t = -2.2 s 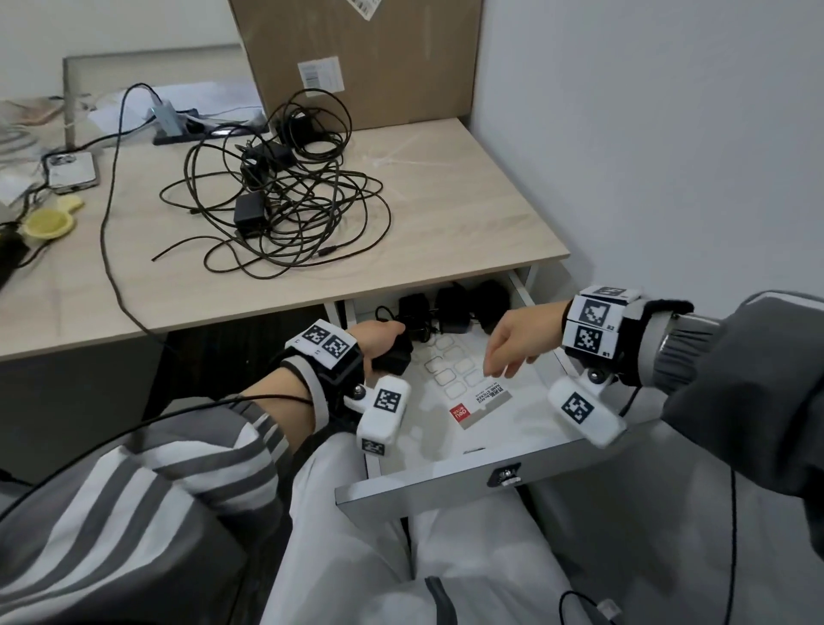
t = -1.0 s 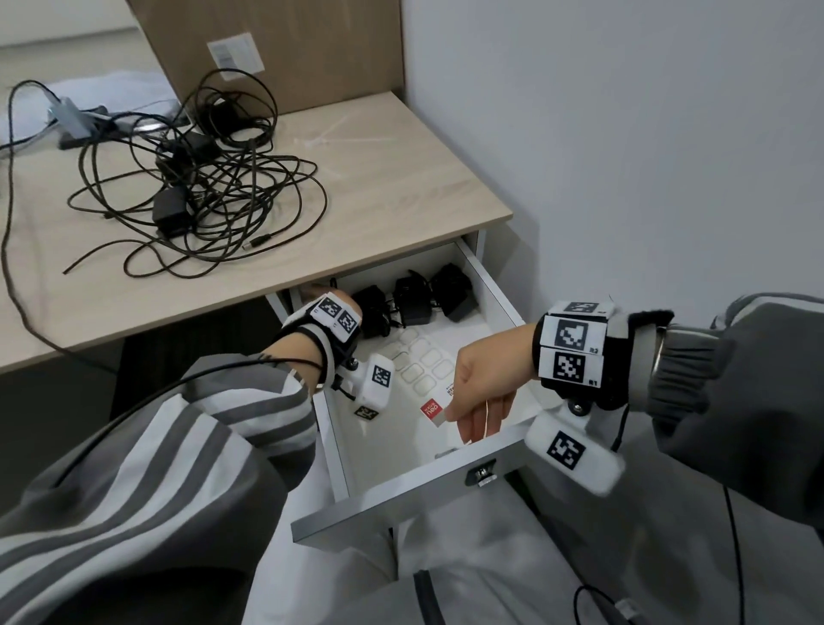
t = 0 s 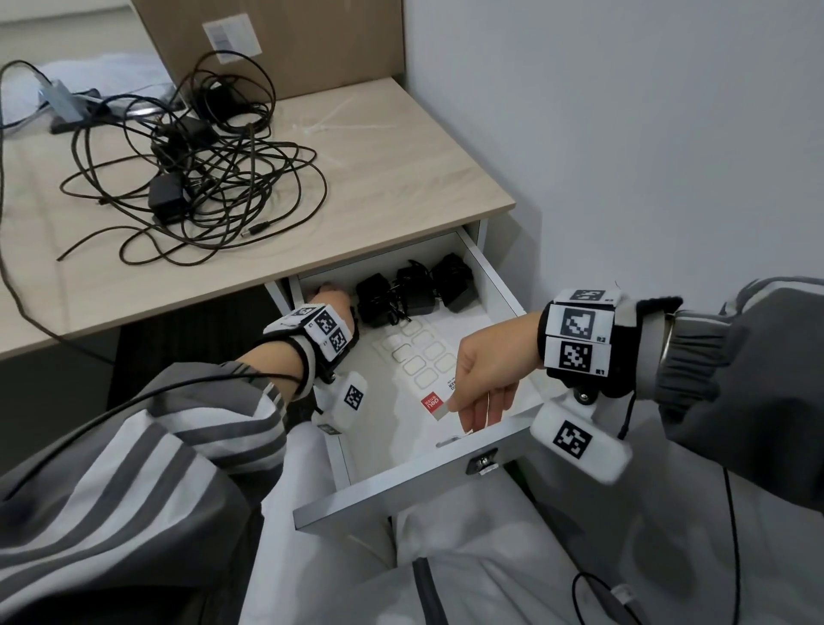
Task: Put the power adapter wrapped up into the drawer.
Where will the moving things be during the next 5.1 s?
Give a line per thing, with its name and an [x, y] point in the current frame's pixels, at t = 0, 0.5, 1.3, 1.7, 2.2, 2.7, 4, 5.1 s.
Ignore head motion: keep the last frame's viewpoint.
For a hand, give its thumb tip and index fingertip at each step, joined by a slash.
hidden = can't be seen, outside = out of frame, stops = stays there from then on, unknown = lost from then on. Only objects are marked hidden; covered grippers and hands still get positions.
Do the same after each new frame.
black power adapter with wrapped cord: [353, 322] [351, 317] [334, 313] stops
black power adapter with cord: [167, 197] [167, 197] [167, 197] [167, 197] [167, 197] [168, 174] outside outside
tangle of black cables: [229, 188] [229, 188] [229, 188] [229, 188] [241, 191] [252, 183] [198, 138] [198, 138]
left hand: [340, 322]/[336, 314] [345, 329]/[337, 317] [243, 185]/[256, 187] [90, 174]/[100, 164] [101, 158]/[96, 149] [191, 187]/[165, 189] outside outside
right hand: [444, 405]/[462, 427] [447, 404]/[463, 425] [340, 162]/[336, 176] [195, 192]/[179, 178] [306, 180]/[324, 155] [387, 151]/[408, 131] [39, 26]/[33, 25] outside

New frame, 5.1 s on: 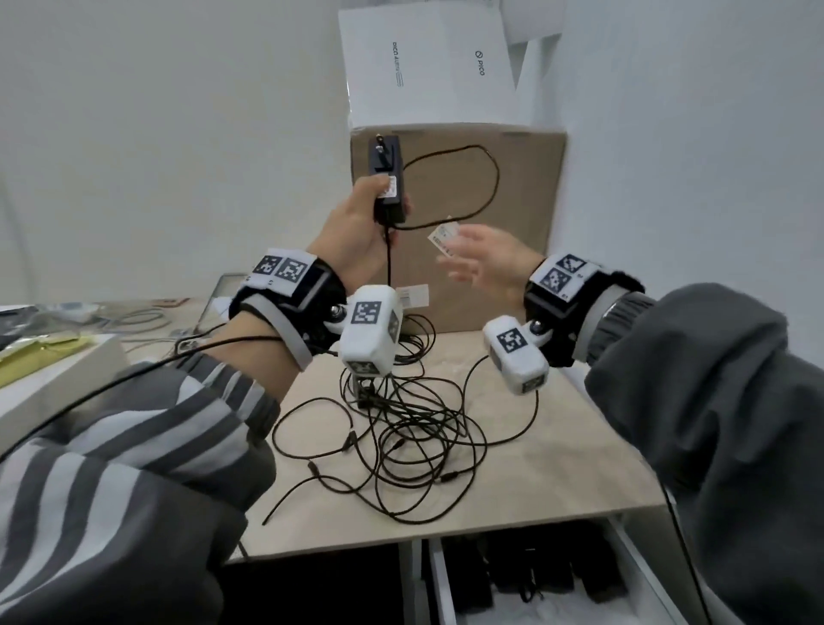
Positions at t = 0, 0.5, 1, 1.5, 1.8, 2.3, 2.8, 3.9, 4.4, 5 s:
black power adapter with cord: [388, 178] [315, 103] [429, 226] [522, 287] [532, 257] [539, 335] [528, 342] [544, 421] [492, 332] [520, 409]
left hand: [384, 183]/[401, 190] [321, 107]/[329, 124] [432, 228]/[434, 244] [523, 292]/[523, 299] [536, 259]/[538, 269] [534, 337]/[524, 341] [531, 355]/[511, 348] [553, 435]/[533, 424] [493, 325]/[499, 335] [530, 397]/[501, 403]
right hand: [447, 243]/[447, 234] [441, 310]/[428, 316] [569, 237]/[565, 239] [584, 364]/[592, 336] [545, 319]/[534, 315] [598, 303]/[584, 319] [562, 330]/[544, 343] [546, 391]/[572, 401] [535, 369]/[524, 389] [532, 381]/[535, 395]

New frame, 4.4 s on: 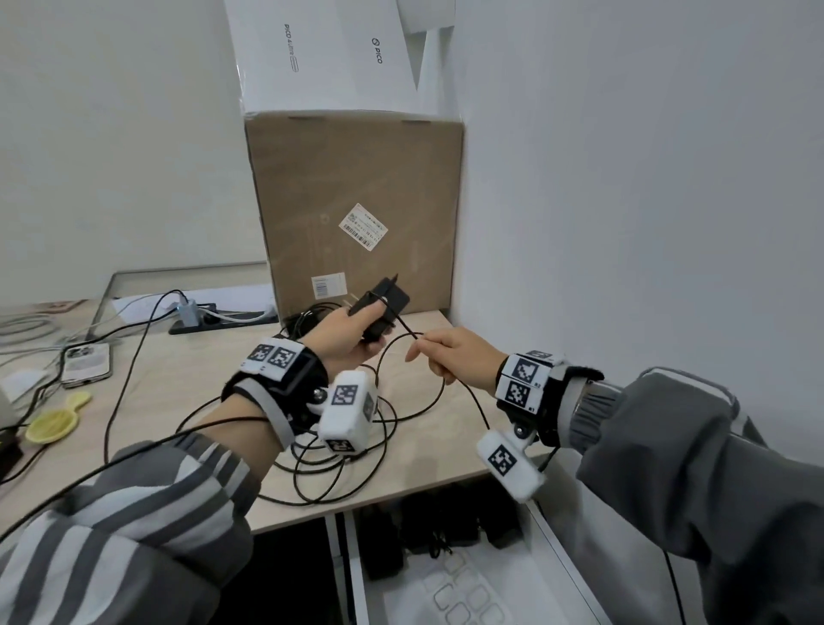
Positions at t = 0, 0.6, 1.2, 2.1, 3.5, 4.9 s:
black power adapter with cord: [379, 309] [406, 378] [398, 396] [395, 316] [470, 395] [479, 560]
left hand: [382, 303]/[391, 313] [418, 367]/[395, 376] [411, 381]/[393, 392] [382, 297]/[400, 328] [463, 395]/[480, 421] [493, 557]/[489, 561]
right hand: [420, 341]/[410, 361] [419, 353]/[423, 366] [421, 362]/[445, 373] [411, 343]/[409, 365] [499, 407]/[483, 375] [504, 485]/[513, 495]

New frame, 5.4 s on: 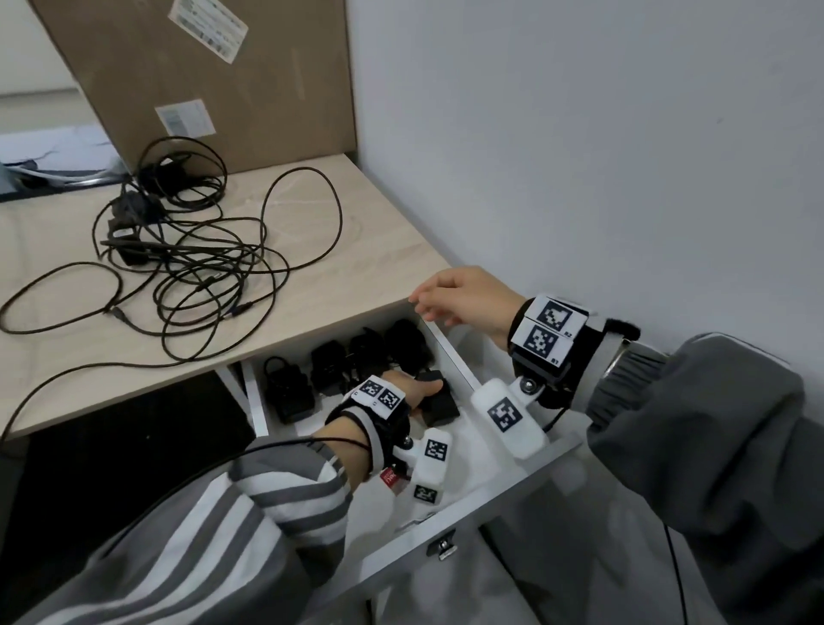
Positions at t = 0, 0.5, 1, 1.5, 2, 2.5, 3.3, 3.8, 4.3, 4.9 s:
black power adapter with cord: [436, 398] [432, 398] [435, 399] [425, 376] stops
black power adapter with cord: [129, 245] [129, 245] [129, 245] [129, 245] [129, 245] [136, 229] [183, 237] [173, 209] outside outside
tangle of black cables: [203, 273] [203, 273] [203, 273] [203, 273] [158, 270] [191, 251] [229, 254] [214, 240] [142, 228] [142, 228]
left hand: [447, 380]/[428, 392] [425, 385]/[422, 386] [424, 400]/[423, 411] [371, 333]/[373, 340] [42, 216]/[58, 209] [111, 239]/[111, 231] [171, 252]/[157, 222] [179, 198]/[160, 222] outside [242, 113]/[243, 119]
right hand: [424, 295]/[412, 299] [434, 295]/[421, 299] [431, 295]/[419, 300] [355, 253]/[341, 260] [122, 259]/[101, 241] [228, 175]/[225, 168] [294, 188]/[298, 176] [266, 167]/[266, 161] outside outside

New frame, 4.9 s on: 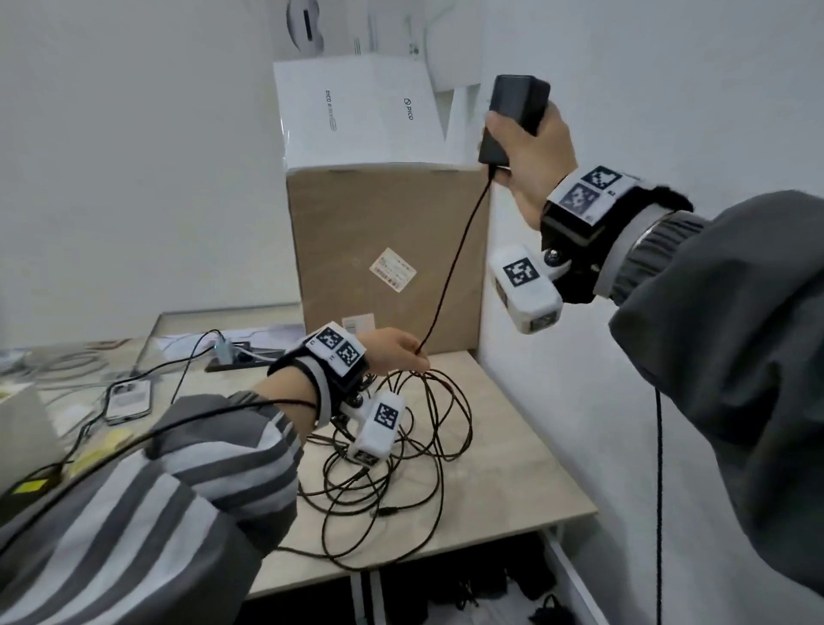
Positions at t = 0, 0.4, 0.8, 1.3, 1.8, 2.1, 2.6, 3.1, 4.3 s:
black power adapter with cord: [514, 120] [530, 258] [515, 289] [479, 296] [365, 222] [322, 225] [268, 257] [370, 362] [385, 335]
left hand: [429, 363]/[429, 366] [355, 155]/[365, 166] [367, 294]/[372, 284] [504, 328]/[486, 307] [403, 236]/[402, 238] [360, 236]/[356, 237] [286, 255]/[283, 265] [377, 362]/[366, 352] [381, 314]/[387, 328]
right hand: [483, 113]/[499, 108] [509, 268]/[522, 253] [508, 292]/[515, 291] [476, 290]/[480, 294] [394, 360]/[394, 350] [353, 346]/[340, 352] [402, 272]/[396, 284] [405, 279]/[404, 287] [415, 335]/[407, 345]

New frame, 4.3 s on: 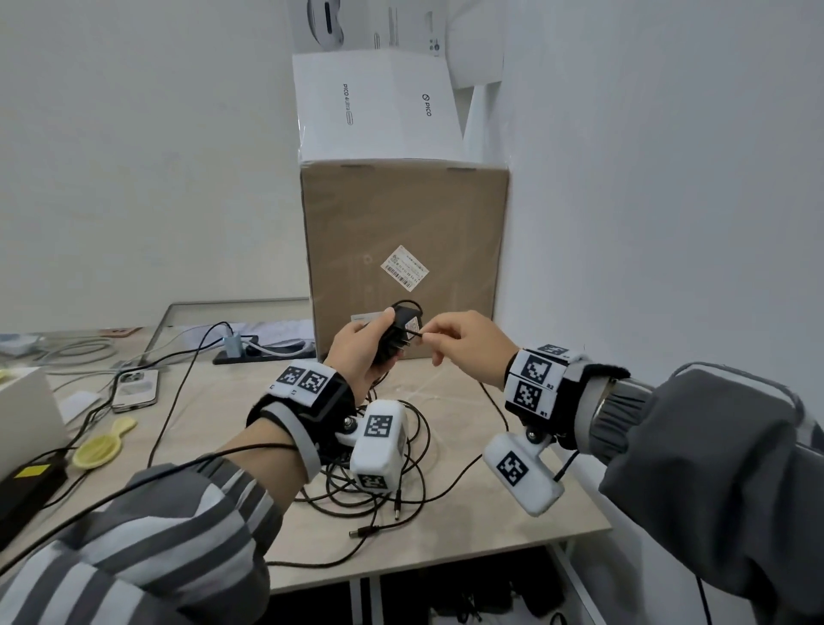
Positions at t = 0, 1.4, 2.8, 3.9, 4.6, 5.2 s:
black power adapter with cord: [395, 332] [406, 403] [420, 418] [397, 339] [423, 435] [344, 255]
left hand: [392, 311]/[397, 325] [422, 396]/[404, 391] [431, 398]/[414, 413] [369, 325]/[379, 342] [437, 410]/[412, 415] [317, 241]/[338, 262]
right hand: [426, 333]/[417, 344] [421, 380]/[428, 389] [441, 369]/[441, 381] [404, 387]/[411, 401] [437, 411]/[452, 408] [382, 329]/[375, 349]

